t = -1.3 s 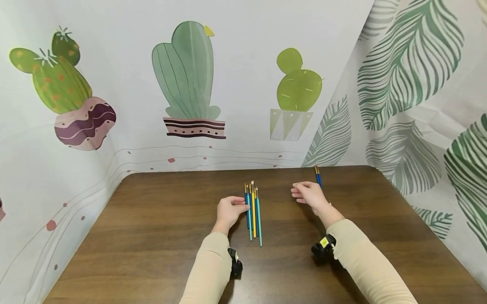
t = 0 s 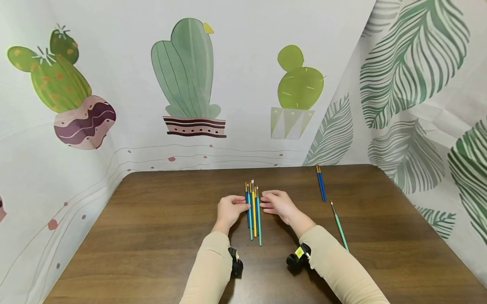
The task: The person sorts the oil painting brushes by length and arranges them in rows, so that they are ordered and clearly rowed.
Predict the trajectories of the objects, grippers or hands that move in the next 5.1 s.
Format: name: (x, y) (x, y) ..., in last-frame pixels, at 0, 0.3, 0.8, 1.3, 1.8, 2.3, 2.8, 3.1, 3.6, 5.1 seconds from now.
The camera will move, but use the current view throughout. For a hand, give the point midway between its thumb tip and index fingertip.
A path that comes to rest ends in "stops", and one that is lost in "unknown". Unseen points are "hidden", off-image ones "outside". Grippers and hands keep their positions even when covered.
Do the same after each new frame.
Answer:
long mint-green paintbrush: (259, 216) (258, 216) (260, 216) (260, 215) (263, 215) (266, 214) (273, 213) (278, 213) (288, 213) (326, 216)
right hand: (264, 194) (263, 195) (259, 194) (256, 193) (257, 192) (261, 191) (267, 189) (272, 188) (284, 186) (322, 188)

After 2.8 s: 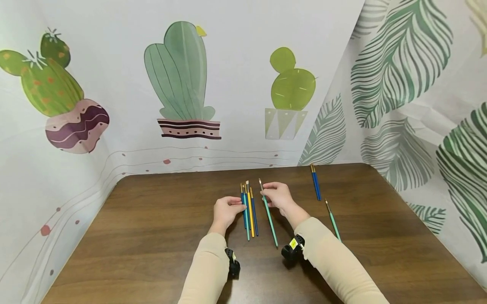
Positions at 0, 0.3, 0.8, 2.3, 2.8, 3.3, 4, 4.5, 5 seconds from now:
long mint-green paintbrush: (269, 214) (273, 213) (283, 213) (320, 215) (334, 217) (339, 221) (338, 226) (337, 228) (336, 231)
right hand: (263, 190) (268, 188) (279, 186) (316, 187) (334, 188) (338, 195) (334, 201) (334, 204) (332, 206)

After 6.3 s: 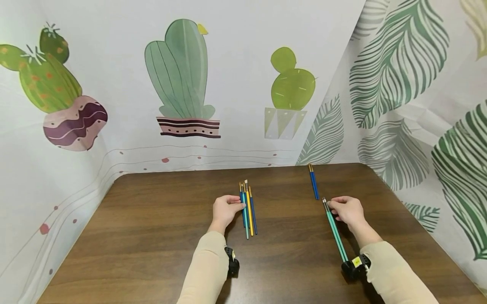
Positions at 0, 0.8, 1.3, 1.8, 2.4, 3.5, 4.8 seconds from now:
right hand: (332, 203) (314, 193) (296, 192) (280, 190) (265, 193) (254, 196) (252, 196)

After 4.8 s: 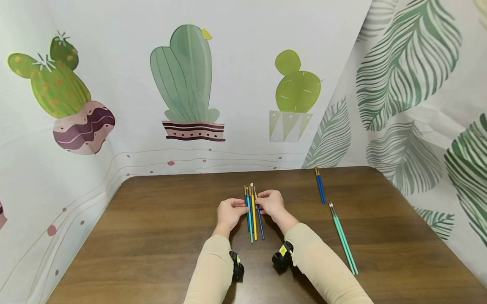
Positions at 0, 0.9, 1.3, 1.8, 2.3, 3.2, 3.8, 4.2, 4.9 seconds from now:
thin dark blue paintbrush: (259, 215) (271, 210) (278, 208) (289, 207) (299, 203) (315, 195) (322, 190) (326, 187) (324, 185)
right hand: (257, 199) (270, 197) (277, 195) (289, 192) (299, 189) (316, 180) (325, 176) stops

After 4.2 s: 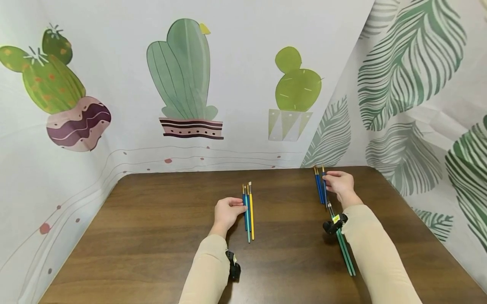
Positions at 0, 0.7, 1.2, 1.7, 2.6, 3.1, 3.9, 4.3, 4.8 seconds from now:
right hand: (326, 175) (325, 175) (325, 177) (325, 177) (327, 178) (329, 174) (301, 183) (289, 187) (277, 190)

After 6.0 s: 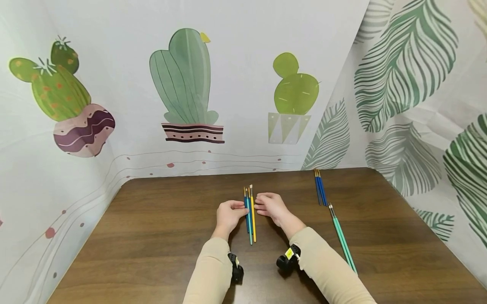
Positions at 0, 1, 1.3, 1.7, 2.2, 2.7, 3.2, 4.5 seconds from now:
yellow paintbrush: (253, 214) (253, 211) (254, 212) (259, 210) (269, 212) (283, 215) (301, 219) (340, 230)
right hand: (258, 197) (250, 194) (251, 192) (255, 191) (261, 191) (275, 194) (295, 195) (335, 203)

